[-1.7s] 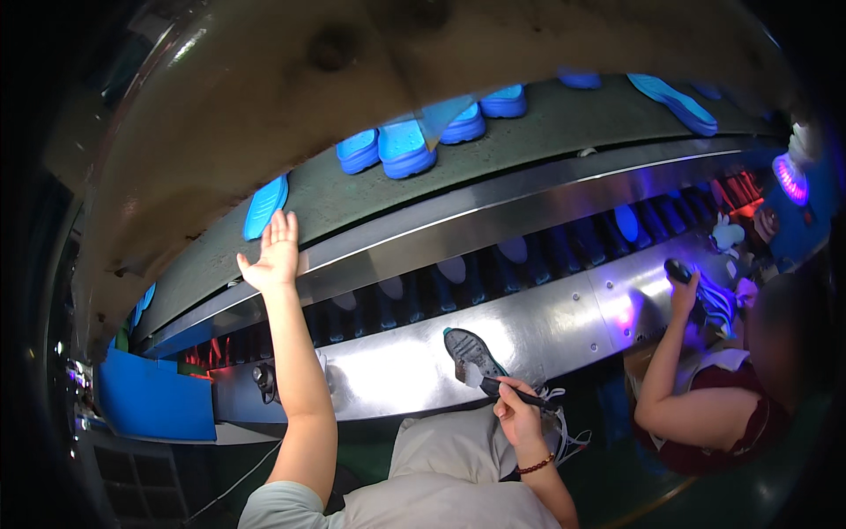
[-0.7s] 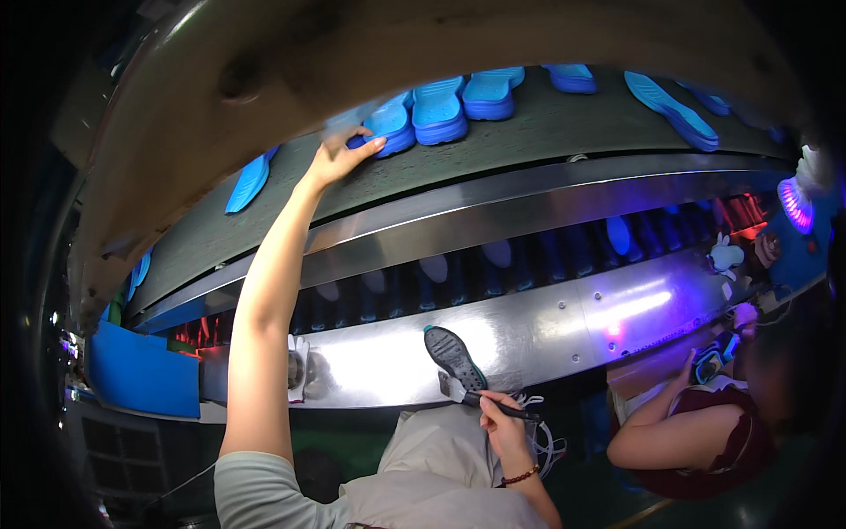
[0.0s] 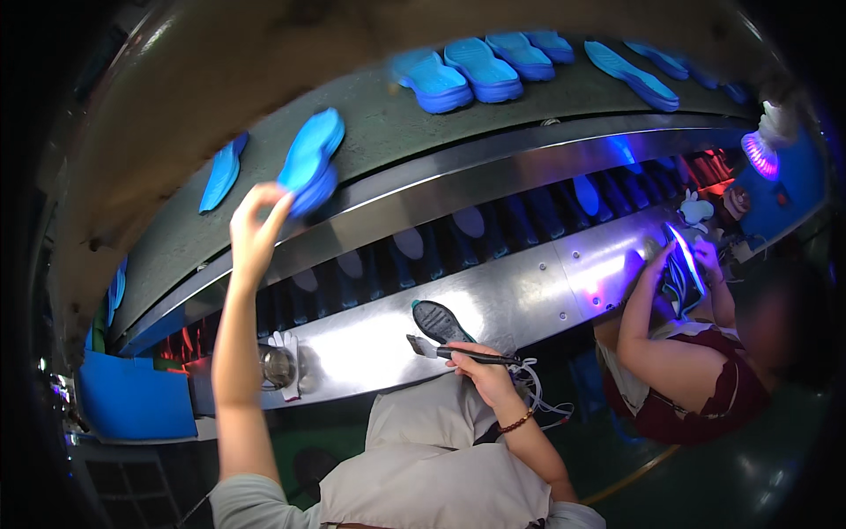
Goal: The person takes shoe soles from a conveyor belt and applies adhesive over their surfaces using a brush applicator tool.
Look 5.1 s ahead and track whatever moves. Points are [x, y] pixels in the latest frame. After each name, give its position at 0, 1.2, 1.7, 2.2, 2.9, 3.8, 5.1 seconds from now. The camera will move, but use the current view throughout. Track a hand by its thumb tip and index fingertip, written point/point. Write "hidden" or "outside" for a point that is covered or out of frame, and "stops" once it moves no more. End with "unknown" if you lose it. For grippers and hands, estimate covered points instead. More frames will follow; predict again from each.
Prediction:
black adhesive brush applicator: [463, 354] [390, 322] [377, 334] [384, 363] [392, 378] [391, 391] [381, 386]
blue shoe sole: [309, 163] [392, 357] [357, 359] [322, 330] [289, 302] [373, 343] [335, 324]
left hand: [287, 200]/[286, 198] [349, 342]/[407, 332] [319, 332]/[383, 333] [279, 324]/[349, 306] [242, 312]/[303, 274] [334, 327]/[376, 328] [299, 300]/[359, 290]
right hand: [458, 355]/[452, 344] [379, 325]/[376, 315] [362, 343]/[358, 331] [369, 378]/[364, 359] [385, 389]/[374, 374] [381, 405]/[368, 391] [372, 384]/[364, 372]

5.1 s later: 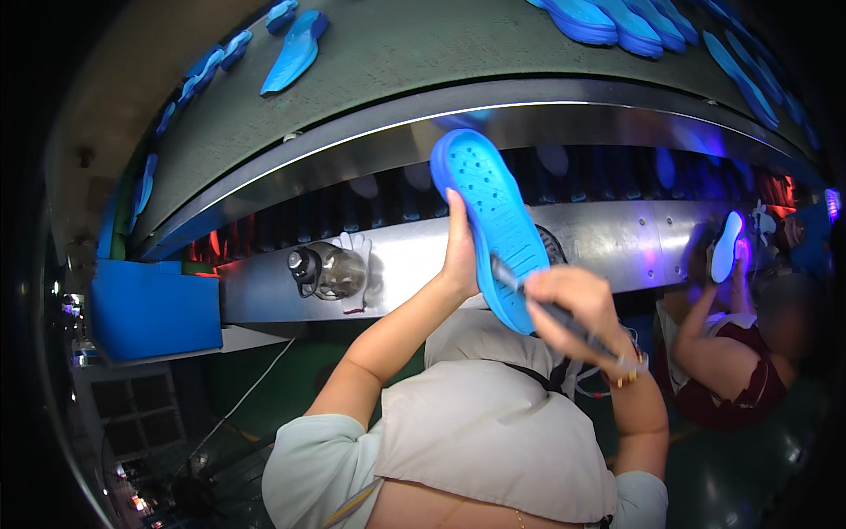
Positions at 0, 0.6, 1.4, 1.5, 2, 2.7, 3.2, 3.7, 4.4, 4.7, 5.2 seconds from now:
black adhesive brush applicator: [553, 309] [574, 306] [549, 309] [579, 266] [580, 295] [622, 305] [592, 282] [597, 283] [605, 300] [625, 277] [579, 239]
blue shoe sole: [492, 227] [468, 210] [508, 155] [511, 157] [562, 228] [524, 264] [530, 244] [367, 39] [333, 40] stops
blue shoe sole: [576, 19] [576, 19] [576, 19] [576, 19] [576, 19] [576, 19] [576, 19] [576, 19] [530, 24] [470, 105] [509, 255]
left hand: [444, 192]/[517, 195] [393, 179]/[490, 158] [451, 184]/[497, 169] [454, 180]/[500, 167] [516, 196]/[546, 212] [501, 244]/[508, 255] [487, 233]/[512, 243] [347, 45]/[373, 33] [456, 41]/[446, 23] [383, 167]/[405, 150] [445, 232]/[535, 237]
right hand: [538, 306]/[536, 291] [562, 319]/[557, 302] [541, 319]/[534, 300] [565, 274]/[563, 251] [562, 303]/[555, 287] [602, 317]/[592, 302] [569, 259]/[570, 246] [588, 274]/[579, 269] [594, 289]/[587, 282] [609, 269]/[604, 255] [580, 242]/[571, 227]

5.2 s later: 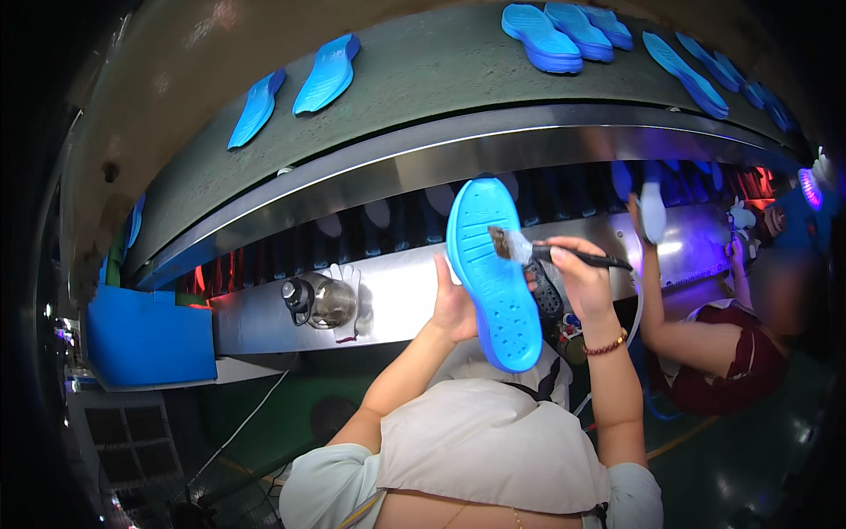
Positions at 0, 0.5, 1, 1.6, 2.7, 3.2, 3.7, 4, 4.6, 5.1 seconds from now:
black adhesive brush applicator: [558, 253] [527, 324] [576, 280] [592, 279] [599, 288] [599, 329] [591, 327] [576, 314] [585, 332] [598, 299]
blue shoe sole: [493, 272] [475, 267] [521, 280] [543, 283] [520, 255] [479, 232] [478, 219] [541, 215] [551, 292] [533, 277]
left hand: [432, 254]/[517, 255] [428, 252]/[491, 247] [466, 244]/[539, 251] [484, 237]/[530, 240] [446, 246]/[536, 231] [398, 234]/[491, 199] [393, 222]/[489, 185] [479, 248]/[521, 226] [535, 274]/[546, 281] [497, 241]/[517, 260]
right hand: [559, 255]/[550, 242] [507, 320]/[505, 309] [557, 289]/[549, 276] [572, 279]/[566, 270] [585, 294]/[580, 281] [580, 337]/[578, 323] [571, 330]/[566, 318] [563, 322]/[557, 304] [577, 342]/[566, 331] [590, 309]/[585, 293]

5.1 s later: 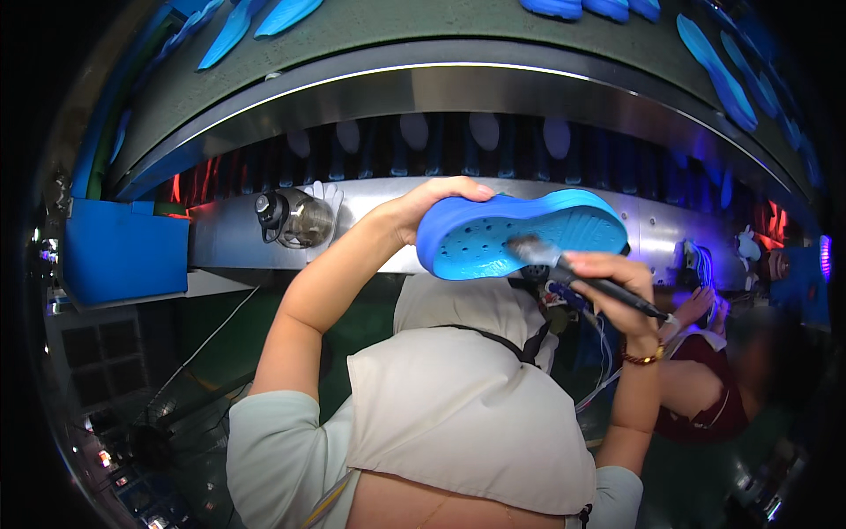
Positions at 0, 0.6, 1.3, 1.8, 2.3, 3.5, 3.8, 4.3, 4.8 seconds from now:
black adhesive brush applicator: [588, 278] [540, 232] [533, 313] [526, 282] [525, 269] [551, 269] [585, 222] [558, 273] [564, 272]
blue shoe sole: [521, 235] [470, 221] [405, 184] [446, 130] [447, 127] [493, 230] [494, 237] [313, 32] [273, 18]
blue shoe sole: [551, 8] [551, 8] [551, 8] [551, 8] [551, 8] [551, 8] [551, 8] [551, 8] outside
left hand: [487, 187]/[507, 213] [414, 179]/[497, 178] [337, 164]/[439, 133] [408, 170]/[457, 146] [393, 157]/[446, 136] [452, 201]/[492, 205] [455, 212]/[494, 219] [278, 64]/[337, 24] [490, 22]/[464, 12]
right hand: [577, 287]/[575, 268] [520, 239]/[519, 220] [520, 308]/[514, 290] [520, 283]/[516, 262] [516, 281]/[508, 263] [553, 271]/[542, 254] [575, 213]/[574, 205] [571, 263]/[559, 259] [557, 274]/[560, 258]

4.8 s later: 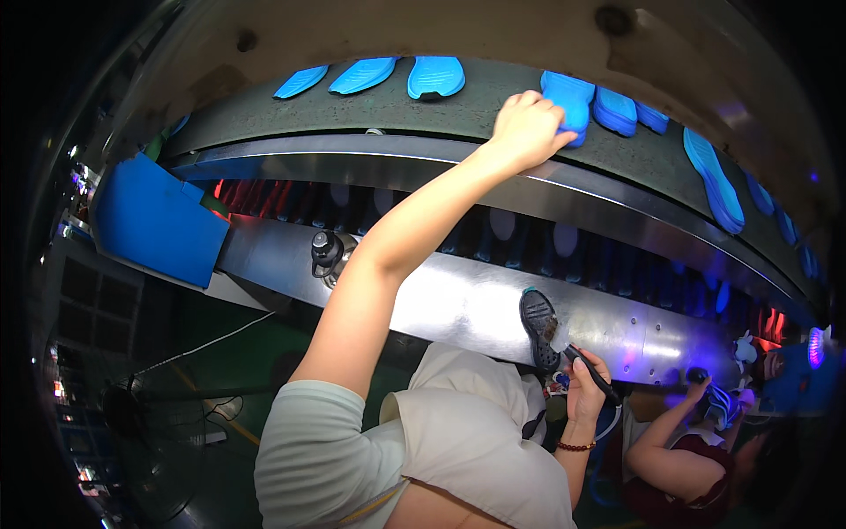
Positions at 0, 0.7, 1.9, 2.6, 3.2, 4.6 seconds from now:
black adhesive brush applicator: [582, 361] [602, 333] [567, 327] [570, 380] [556, 362] [563, 347]
blue shoe sole: [567, 106] [494, 295] [513, 301] [483, 253] [566, 253] [486, 282]
left hand: [573, 141]/[554, 126] [473, 283]/[517, 294] [458, 260]/[529, 272] [409, 235]/[507, 229] [499, 270]/[537, 269] [438, 235]/[514, 247]
right hand: [576, 362]/[580, 350] [603, 335]/[601, 319] [550, 340]/[549, 323] [550, 378]/[550, 363] [544, 370]/[543, 351] [552, 351]/[557, 332]

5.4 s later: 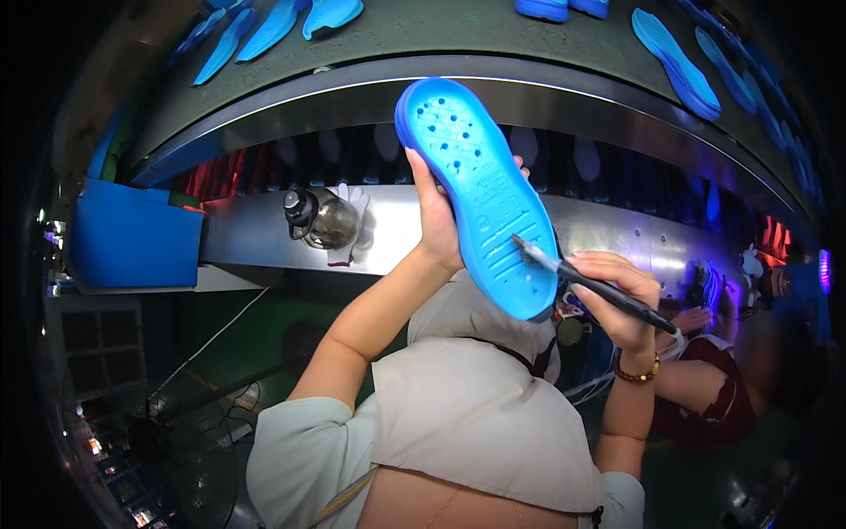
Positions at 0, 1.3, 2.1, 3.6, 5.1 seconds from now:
black adhesive brush applicator: [592, 283] [578, 339] [608, 337] [597, 310] [582, 239]
blue shoe sole: [477, 198] [565, 149] [554, 275] outside outside
blue shoe sole: [542, 8] [542, 8] [542, 8] hidden [509, 235]
left hand: [397, 156]/[495, 142] [486, 152]/[536, 158] [555, 244]/[551, 257] [530, 16]/outside [489, 231]/[520, 236]
right hand: [567, 308]/[569, 287] [552, 331]/[550, 316] [594, 339]/[588, 321] [604, 307]/[598, 299] [596, 254]/[589, 235]

